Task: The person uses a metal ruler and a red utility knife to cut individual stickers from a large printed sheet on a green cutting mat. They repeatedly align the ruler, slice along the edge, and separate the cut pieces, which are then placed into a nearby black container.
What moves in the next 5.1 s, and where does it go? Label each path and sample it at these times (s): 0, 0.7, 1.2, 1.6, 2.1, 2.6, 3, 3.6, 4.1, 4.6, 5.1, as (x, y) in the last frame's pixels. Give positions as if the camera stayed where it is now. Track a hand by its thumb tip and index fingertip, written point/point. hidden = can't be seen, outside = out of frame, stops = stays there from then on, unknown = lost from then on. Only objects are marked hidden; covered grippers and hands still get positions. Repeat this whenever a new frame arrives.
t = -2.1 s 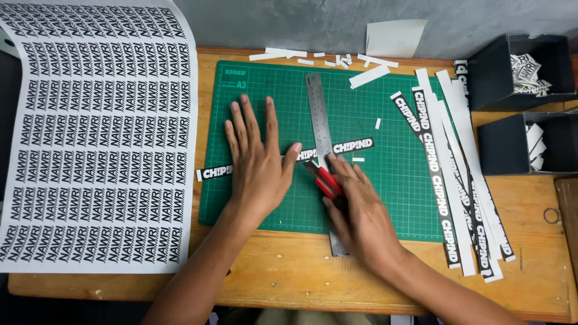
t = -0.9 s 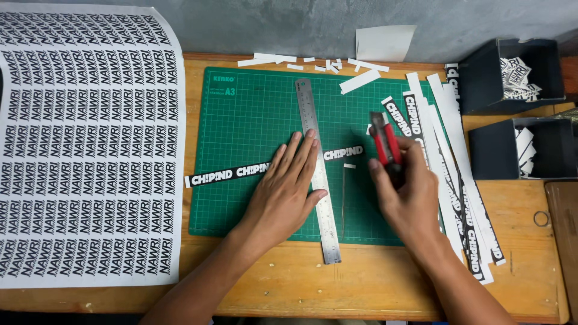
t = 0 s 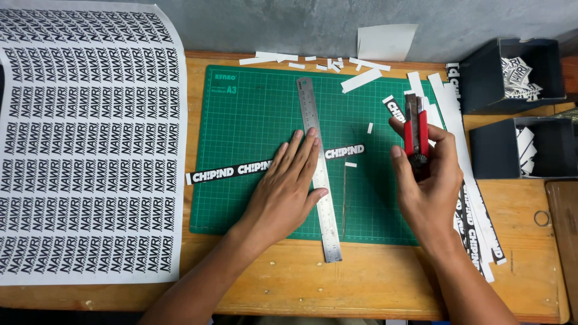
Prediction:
red utility knife: (415, 133) (414, 133) (425, 130) (405, 136) (340, 172) (335, 170) (342, 188) (336, 170) (342, 185) (353, 170) (376, 163)
CHIPIND sticker strip: (275, 165) (275, 165) (275, 165) (275, 165) (275, 165) (275, 165) (275, 165) (275, 165) (275, 165) (284, 163) (290, 164)
single CHIPIND sticker: hidden hidden hidden hidden hidden hidden hidden hidden hidden (349, 143) (361, 125)
left hand: (327, 191)/(319, 142) (326, 191)/(318, 141) (327, 193)/(317, 155) (326, 197)/(317, 161) (325, 199)/(318, 164) (321, 201)/(318, 167) (326, 199)/(318, 171) (320, 202)/(317, 164) (321, 202)/(317, 166) (273, 166)/(278, 125) (298, 158)/(277, 112)
right hand: (395, 146)/(412, 133) (394, 147)/(412, 133) (402, 141)/(423, 125) (388, 155)/(411, 122) (337, 194)/(338, 153) (336, 193)/(334, 152) (345, 211)/(337, 167) (340, 194)/(339, 155) (342, 208)/(338, 168) (352, 192)/(350, 151) (376, 186)/(381, 145)

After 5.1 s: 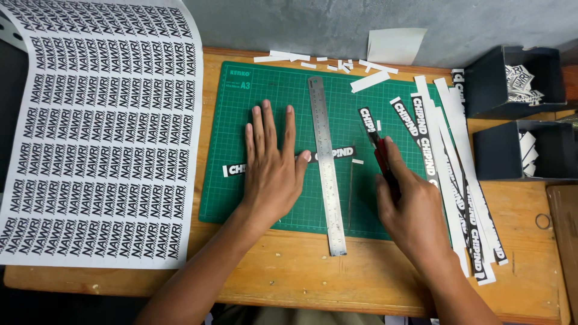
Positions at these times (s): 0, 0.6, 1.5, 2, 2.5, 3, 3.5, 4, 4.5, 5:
red utility knife: (383, 160) (378, 162) (371, 164) (371, 163) (392, 156) (409, 150) (404, 151) (375, 156) (369, 157) (368, 157)
CHIPIND sticker strip: (298, 160) (305, 161) (311, 158) (312, 158) (308, 158) stops
left hand: (307, 153)/(290, 108) (300, 152)/(292, 110) (309, 155)/(299, 113) (313, 153)/(298, 111) (316, 153)/(302, 112) (329, 171)/(327, 146) (335, 184)/(327, 153) stops
right hand: (383, 181)/(388, 142) (377, 183)/(381, 145) (372, 186)/(375, 147) (372, 186)/(374, 147) (390, 179)/(397, 135) (403, 169)/(416, 129) (396, 169)/(411, 130) (354, 188)/(387, 134) (338, 194)/(385, 132) (338, 193)/(386, 132)

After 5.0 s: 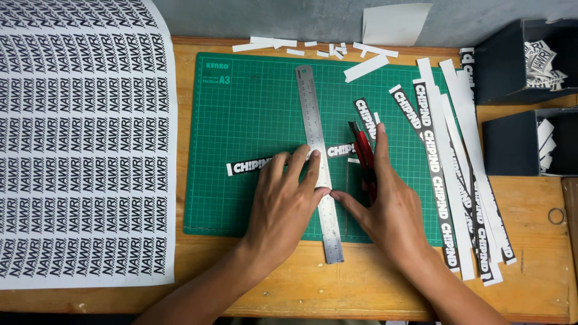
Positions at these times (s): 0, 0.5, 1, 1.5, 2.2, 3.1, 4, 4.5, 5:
red utility knife: (364, 156) (422, 131) (411, 135) (402, 139) (359, 152) (334, 183) (389, 133) (389, 136) (351, 154)
single CHIPIND sticker: hidden hidden hidden hidden hidden (351, 155) hidden hidden (421, 175)
left hand: (328, 191)/(317, 153) (323, 198)/(316, 157) (325, 204)/(318, 160) (324, 204)/(320, 157) (322, 211)/(319, 160) (320, 208)/(319, 164) (298, 157)/(275, 107) (290, 157)/(285, 111) (287, 153)/(277, 103)
right hand: (332, 196)/(384, 129) (404, 153)/(434, 106) (402, 155)/(418, 117) (389, 162)/(406, 120) (342, 186)/(367, 132) (336, 214)/(341, 165) (380, 159)/(394, 110) (380, 166)/(394, 121) (355, 178)/(350, 136)

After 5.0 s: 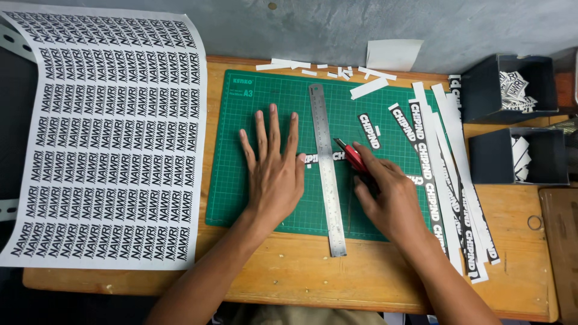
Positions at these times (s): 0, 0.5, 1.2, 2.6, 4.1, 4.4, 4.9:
red utility knife: (356, 160) (357, 160) (358, 159) (384, 152) (431, 132) (403, 140) (363, 164)
CHIPIND sticker strip: (316, 159) (317, 159) (333, 157) stops
left hand: (300, 157)/(295, 115) (304, 157)/(299, 116) (336, 186)/(331, 139) (300, 166)/(320, 144) (332, 191)/(328, 154) stops
right hand: (358, 181)/(355, 145) (360, 182)/(357, 143) (360, 180)/(358, 141) (385, 174)/(388, 140) (417, 150)/(431, 115) (393, 162)/(407, 123) (362, 186)/(364, 143)

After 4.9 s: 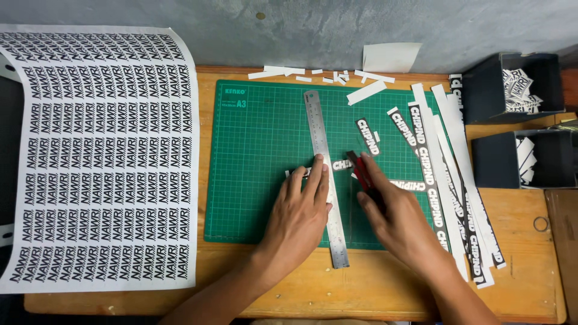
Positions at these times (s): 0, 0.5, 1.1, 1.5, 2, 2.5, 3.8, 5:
red utility knife: (362, 174) (342, 182) (341, 185) (337, 190) (354, 199) (383, 165) (364, 173) (361, 173)
CHIPIND sticker strip: (331, 167) (331, 167) (331, 167) (331, 167) (331, 167) (302, 174) (345, 167) (345, 167)
left hand: (329, 204)/(327, 166) (323, 204)/(325, 173) (325, 205)/(326, 176) (319, 204)/(325, 181) (316, 200)/(327, 171) (290, 176)/(276, 129) (333, 199)/(323, 156) (332, 197)/(325, 167)
right hand: (362, 198)/(363, 152) (341, 205)/(340, 163) (341, 204)/(339, 161) (341, 213)/(338, 169) (353, 217)/(347, 176) (381, 189)/(385, 148) (364, 195)/(379, 142) (360, 193)/(363, 158)

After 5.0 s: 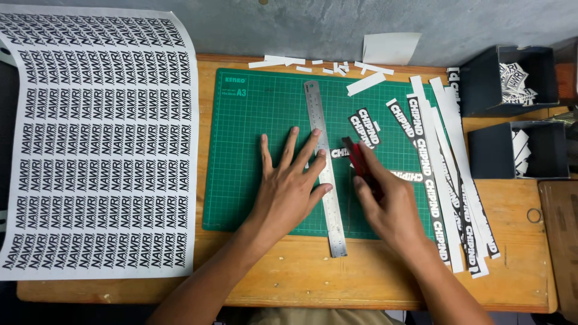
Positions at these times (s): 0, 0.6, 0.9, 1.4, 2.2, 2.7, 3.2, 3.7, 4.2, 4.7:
red utility knife: (359, 162) (341, 170) (341, 182) (341, 171) (377, 181) (379, 168) (372, 177) (380, 180) (397, 137) (378, 140)
CHIPIND sticker strip: (340, 153) (340, 153) (340, 153) (340, 153) (351, 160) (361, 153) (354, 163) (359, 166) (349, 133) (346, 128)
left hand: (331, 186)/(324, 156) (328, 180)/(325, 157) (327, 176)/(323, 160) (327, 179)/(325, 158) (332, 181)/(336, 153) (342, 186)/(351, 160) (349, 191)/(353, 174) (346, 188)/(356, 179) (339, 142)/(350, 128) (333, 138)/(342, 128)
right hand: (359, 182)/(362, 147) (343, 192)/(342, 155) (342, 205)/(343, 165) (339, 190)/(337, 154) (376, 202)/(379, 168) (383, 185)/(381, 157) (379, 193)/(370, 166) (391, 198)/(373, 170) (407, 145)/(400, 130) (390, 151)/(382, 133)

